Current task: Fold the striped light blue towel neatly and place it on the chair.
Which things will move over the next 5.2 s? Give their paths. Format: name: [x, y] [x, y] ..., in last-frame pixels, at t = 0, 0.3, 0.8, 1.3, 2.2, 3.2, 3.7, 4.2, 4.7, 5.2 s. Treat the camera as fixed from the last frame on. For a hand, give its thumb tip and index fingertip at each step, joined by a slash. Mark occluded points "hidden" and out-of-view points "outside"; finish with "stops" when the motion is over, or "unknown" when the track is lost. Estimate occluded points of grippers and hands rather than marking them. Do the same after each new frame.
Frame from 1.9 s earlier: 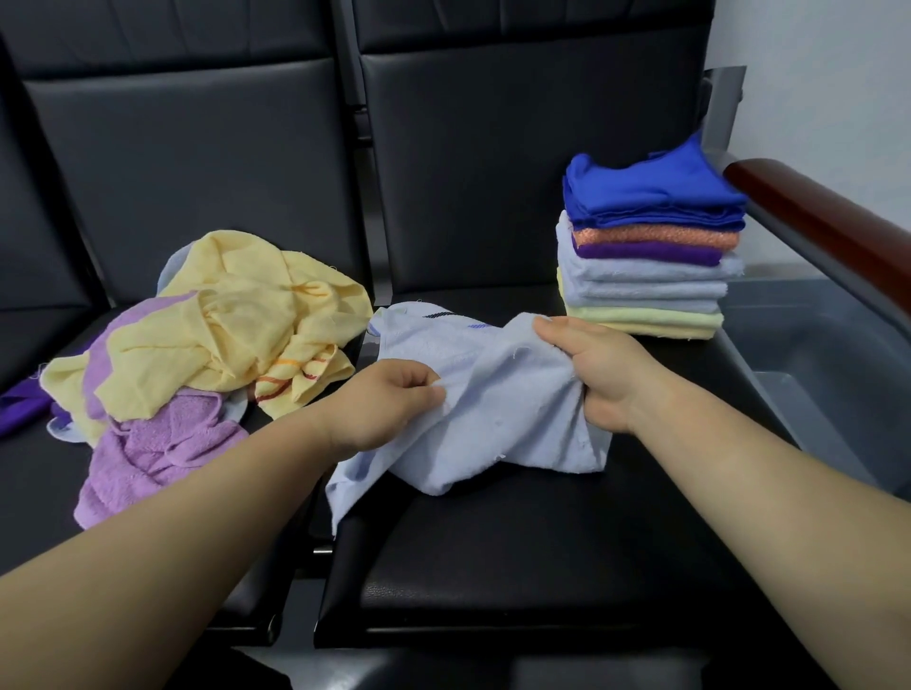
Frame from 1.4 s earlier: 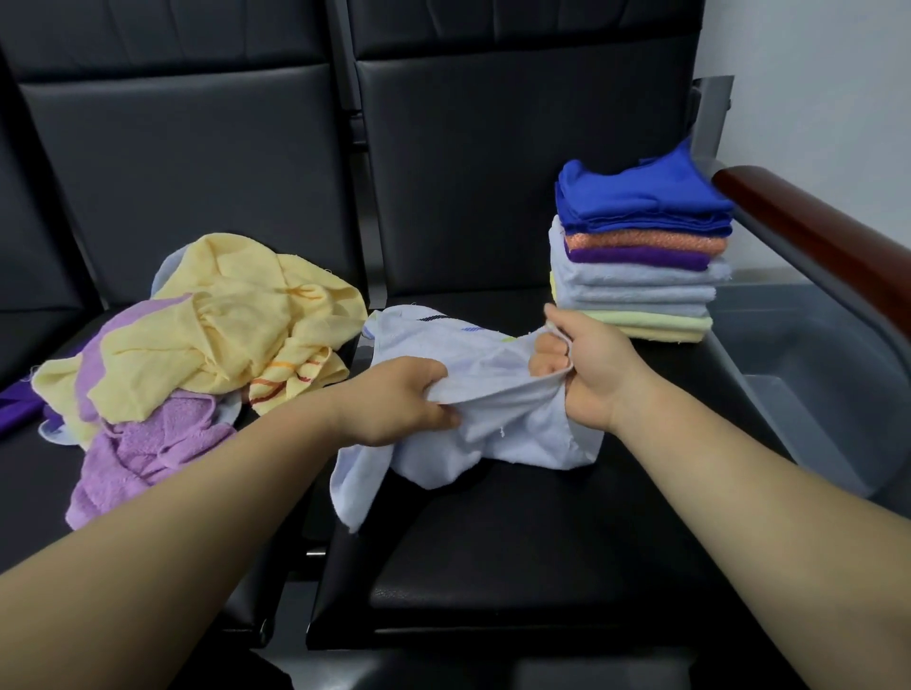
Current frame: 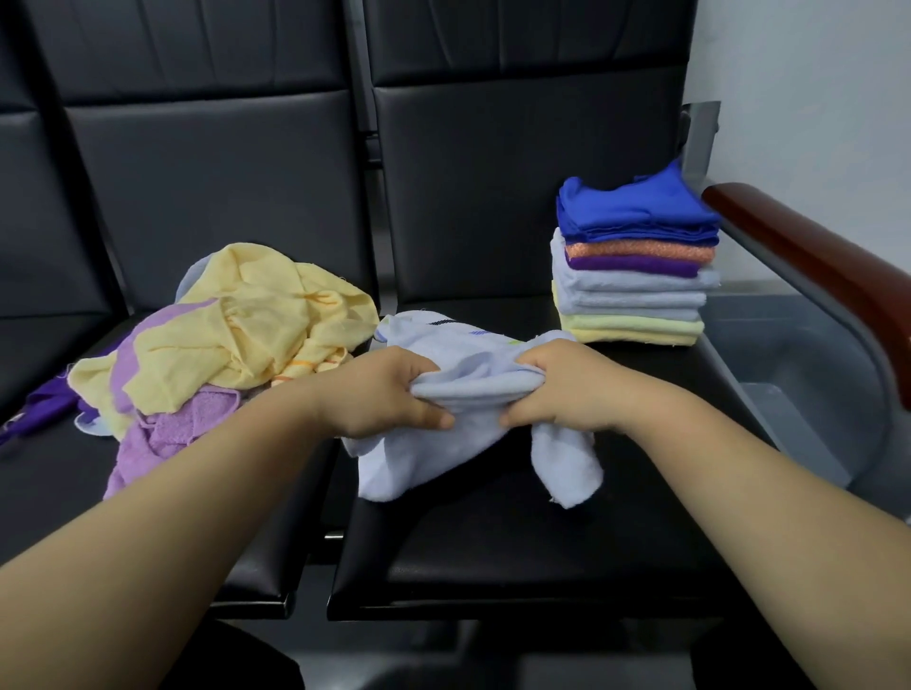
striped light blue towel: [470, 398] [480, 400] [481, 393] [479, 387] [488, 389] [482, 253] [462, 232] [464, 177] [494, 290] [461, 262]
left hand: [451, 424]/[414, 408] [457, 388]/[454, 375] [460, 388]/[460, 379] [456, 395]/[447, 389] [464, 401]/[484, 376] [418, 36]/[414, 47] [393, 134]/[400, 101] [397, 118]/[403, 60] [368, 193]/[367, 166] [347, 324]/[359, 289]
right hand: [500, 418]/[537, 397] [523, 448]/[537, 425] [514, 454]/[532, 423] [500, 463]/[526, 428] [520, 434]/[542, 413] [574, 85]/[573, 84] [606, 14]/[570, 38] [595, 58]/[596, 93] [594, 228]/[604, 208] [552, 312]/[560, 287]

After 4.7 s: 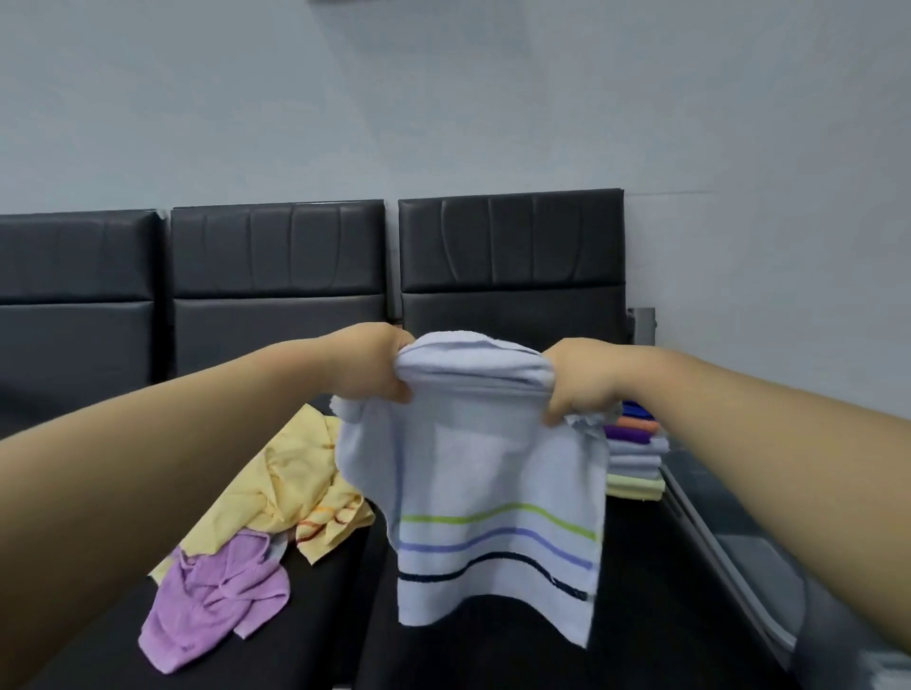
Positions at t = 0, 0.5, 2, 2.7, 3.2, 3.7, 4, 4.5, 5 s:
striped light blue towel: [487, 462] [464, 435] [455, 627] [455, 627] [452, 632] [452, 635] [455, 635] [455, 627] [449, 621]
left hand: [404, 395]/[405, 378] [376, 481]/[387, 454] [392, 603]/[375, 607] [408, 538]/[398, 554] [422, 527]/[411, 550] [401, 524]/[393, 542] [401, 528]/[394, 532] [401, 525]/[398, 522] [402, 522]/[368, 531]
right hand: [553, 421]/[560, 407] [532, 475]/[537, 455] [516, 558]/[540, 573] [533, 535]/[535, 538] [534, 530]/[531, 534] [535, 528]/[531, 533] [529, 531]/[532, 528] [535, 531]/[538, 534] [545, 525]/[549, 533]

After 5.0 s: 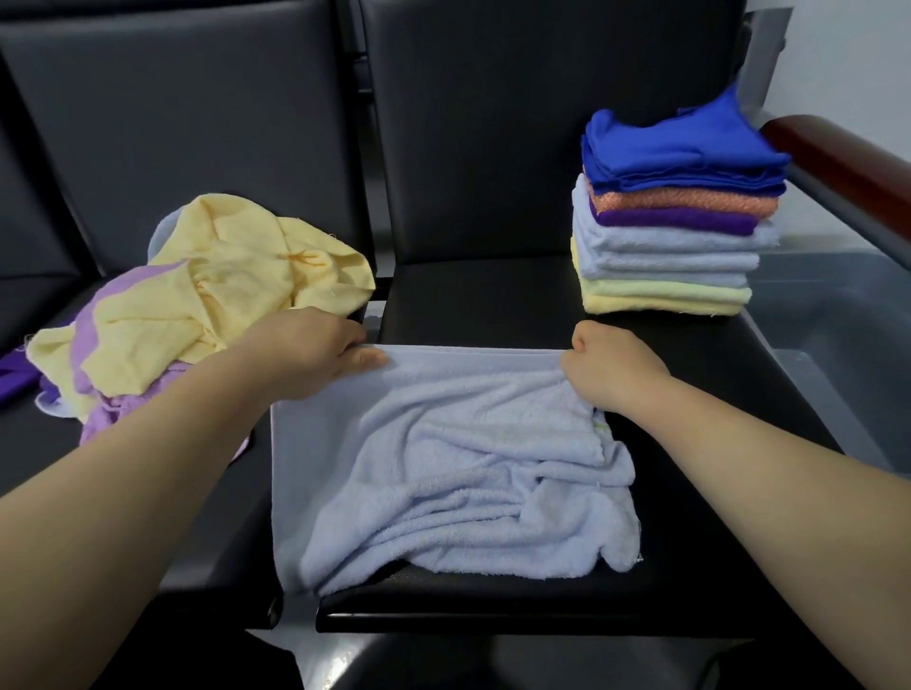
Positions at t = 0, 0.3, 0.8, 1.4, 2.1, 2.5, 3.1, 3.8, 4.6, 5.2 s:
striped light blue towel: [453, 462] [455, 465] [454, 436] [450, 178] [472, 421] [474, 448] [480, 426] [485, 425] [519, 429] [527, 425]
left hand: [384, 350]/[340, 363] [346, 356]/[322, 369] [294, 333]/[296, 348] [219, 149]/[234, 169] [291, 372]/[294, 395] [299, 363]/[303, 382] [335, 341]/[336, 362] [368, 360]/[353, 345] [533, 369]/[540, 345] [579, 540]/[554, 457]
right hand: [579, 350]/[586, 360] [583, 357]/[584, 363] [591, 331]/[588, 330] [682, 142]/[674, 153] [629, 369]/[632, 384] [624, 376]/[642, 389] [612, 343]/[623, 355] [607, 350]/[624, 330] [594, 442]/[612, 461] [602, 468]/[588, 474]

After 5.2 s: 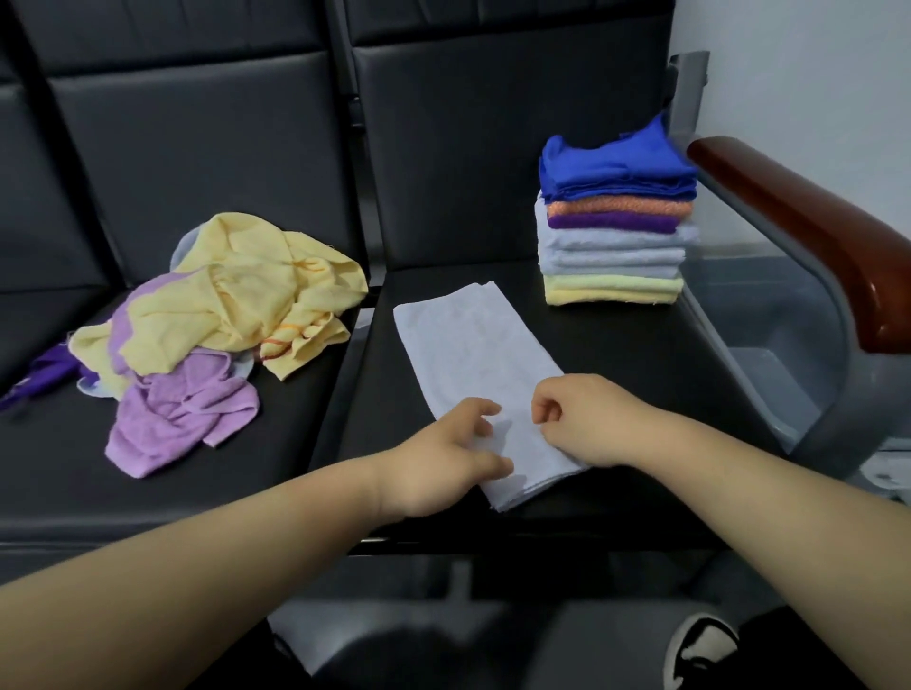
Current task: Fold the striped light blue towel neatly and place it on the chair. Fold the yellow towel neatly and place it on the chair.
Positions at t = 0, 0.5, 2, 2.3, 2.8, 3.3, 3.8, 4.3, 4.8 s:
striped light blue towel: [484, 384] [487, 361] [479, 424] [476, 423] [484, 370] [573, 195] [589, 198] [584, 173] [621, 162]
left hand: [519, 464]/[506, 409] [493, 422]/[488, 425] [409, 346]/[401, 347] [419, 371]/[402, 385] [417, 312]/[414, 330] [517, 103]/[511, 124] [552, 158]/[537, 157] [519, 144]/[494, 149] [265, 240]/[240, 230]
right hand: [548, 421]/[537, 426] [537, 468]/[555, 454] [519, 359]/[531, 360] [514, 372]/[541, 390] [530, 323]/[541, 330] [649, 115]/[661, 129] [651, 143]/[669, 137] [613, 137]/[647, 117] [363, 252]/[368, 240]

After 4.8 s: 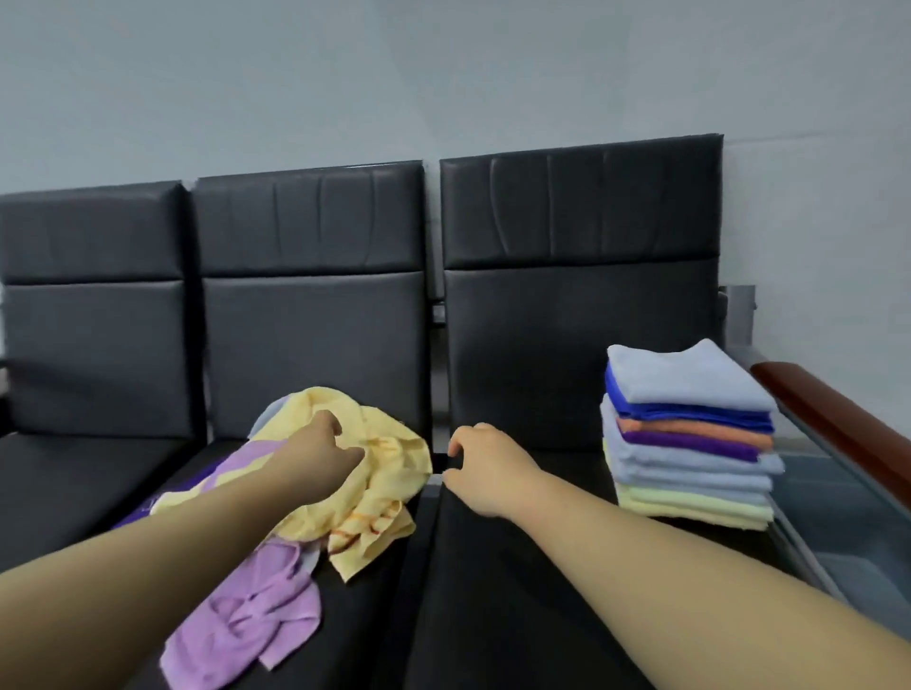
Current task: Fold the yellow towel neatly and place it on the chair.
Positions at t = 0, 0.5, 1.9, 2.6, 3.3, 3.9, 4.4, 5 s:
yellow towel: [325, 505] [325, 505] [372, 472] [540, 589] [535, 573] [530, 559] [510, 556] [534, 561]
left hand: [356, 446]/[334, 431] [260, 498]/[242, 477] [321, 448]/[339, 438] [556, 666]/[546, 625] [543, 615]/[542, 587] [524, 554]/[521, 559] [478, 533]/[483, 534] [517, 638]/[507, 617]
right hand: [446, 467]/[449, 451] [313, 504]/[320, 477] [389, 426]/[380, 401] [594, 602]/[587, 563] [585, 568]/[593, 582] [629, 585]/[634, 592] [567, 647]/[553, 627] [574, 572]/[569, 575]

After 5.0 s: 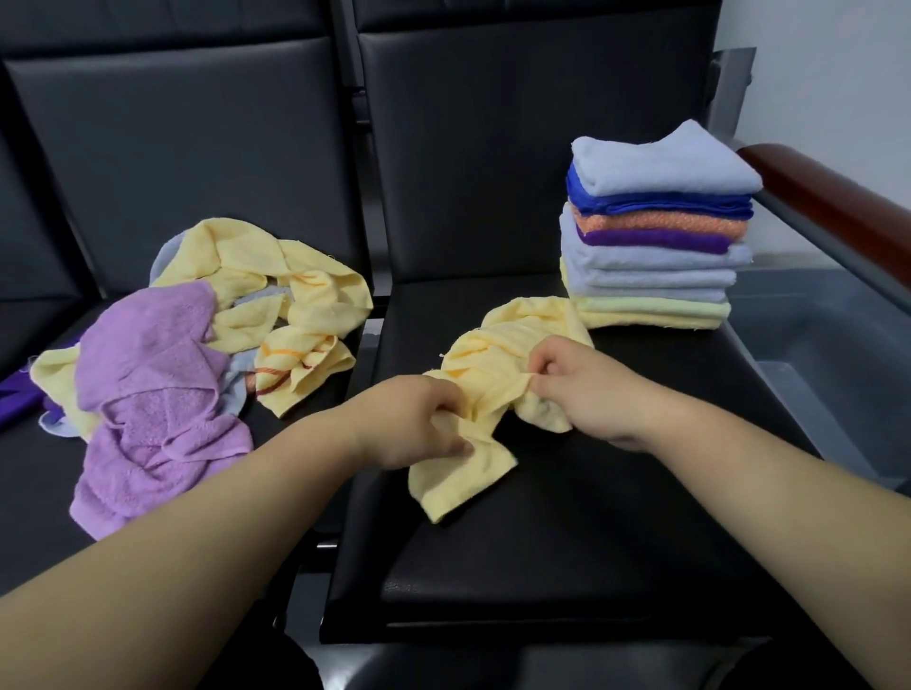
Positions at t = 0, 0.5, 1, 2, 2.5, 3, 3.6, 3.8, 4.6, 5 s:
yellow towel: [491, 387] [493, 394] [499, 388] [474, 394] [481, 390] [477, 378] [484, 368] [497, 376] [484, 397] [483, 379]
left hand: [469, 444]/[458, 427] [412, 383]/[431, 365] [474, 381]/[468, 394] [445, 375]/[435, 377] [455, 373]/[446, 367] [451, 361]/[450, 337] [452, 330]/[447, 324] [470, 408]/[455, 379] [467, 364]/[462, 340] [421, 314]/[436, 293]
right hand: [530, 379]/[524, 382] [514, 389]/[518, 390] [504, 367]/[510, 373] [493, 408]/[524, 403] [496, 421]/[526, 404] [496, 420]/[491, 383] [504, 392]/[523, 385] [515, 366]/[499, 347] [531, 407]/[554, 399] [510, 404]/[501, 363]

